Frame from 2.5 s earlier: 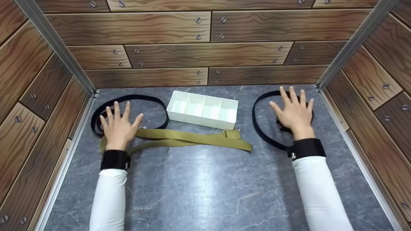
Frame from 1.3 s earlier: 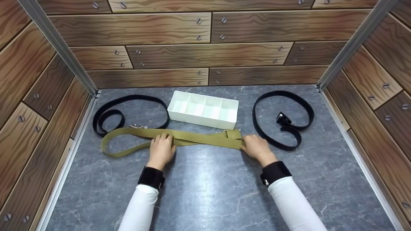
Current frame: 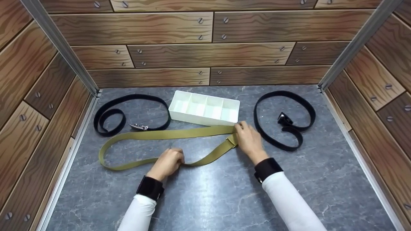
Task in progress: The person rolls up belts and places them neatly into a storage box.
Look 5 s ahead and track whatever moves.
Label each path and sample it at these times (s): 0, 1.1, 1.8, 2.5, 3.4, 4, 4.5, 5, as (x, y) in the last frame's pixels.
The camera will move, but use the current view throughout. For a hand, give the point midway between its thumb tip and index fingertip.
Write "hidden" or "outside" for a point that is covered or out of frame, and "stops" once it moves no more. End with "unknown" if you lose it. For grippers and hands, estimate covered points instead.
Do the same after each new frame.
olive green canvas belt: (173, 134) (174, 134) (169, 136) (170, 135) (195, 163) stops
left hand: (188, 164) (194, 161) (206, 150) (205, 150) (198, 160) (199, 153) (201, 154) (198, 152)
right hand: (241, 132) (253, 133) (216, 150) (224, 157) (248, 136) (215, 153) (210, 155) (206, 153)

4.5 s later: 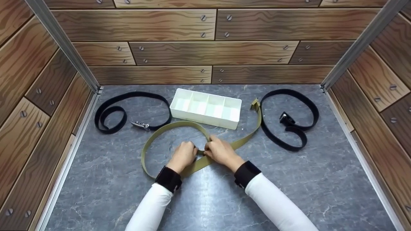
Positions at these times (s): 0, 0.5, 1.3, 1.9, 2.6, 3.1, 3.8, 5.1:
olive green canvas belt: (198, 164) (197, 164) (197, 164) (197, 165) (200, 165) (200, 165) (198, 166) (222, 162)
left hand: (202, 153) (199, 151) (201, 152) (199, 149) (205, 148) (200, 142) (201, 140) (184, 135)
right hand: (211, 154) (207, 152) (209, 152) (207, 152) (211, 146) (212, 145) (211, 156) unknown

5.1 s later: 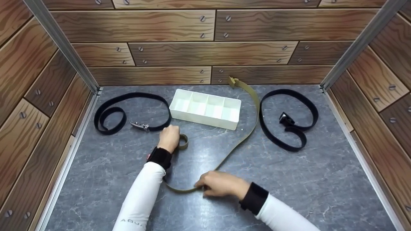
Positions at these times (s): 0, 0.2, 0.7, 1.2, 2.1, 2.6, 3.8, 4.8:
olive green canvas belt: (222, 163) (224, 156) (225, 151) (229, 154) (240, 145) (231, 137) stops
left hand: (183, 135) (181, 136) (183, 144) (199, 155) (202, 153) (205, 157) (196, 162) (196, 160)

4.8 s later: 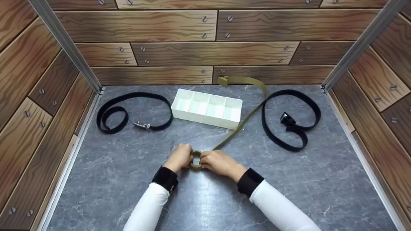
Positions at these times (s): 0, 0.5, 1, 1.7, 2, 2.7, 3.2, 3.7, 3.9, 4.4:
olive green canvas belt: (230, 137) (230, 136) (230, 136) (230, 137) (229, 137) (230, 138) (229, 138) (229, 139) (227, 141) (225, 144)

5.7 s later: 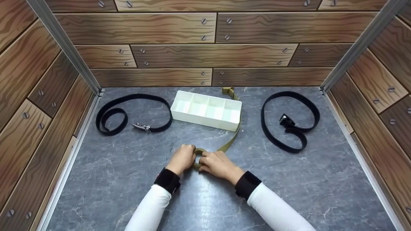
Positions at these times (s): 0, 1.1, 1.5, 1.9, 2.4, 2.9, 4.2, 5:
olive green canvas belt: (222, 148) (204, 159) stops
right hand: (208, 169) (211, 158) (208, 165) (208, 168) stops

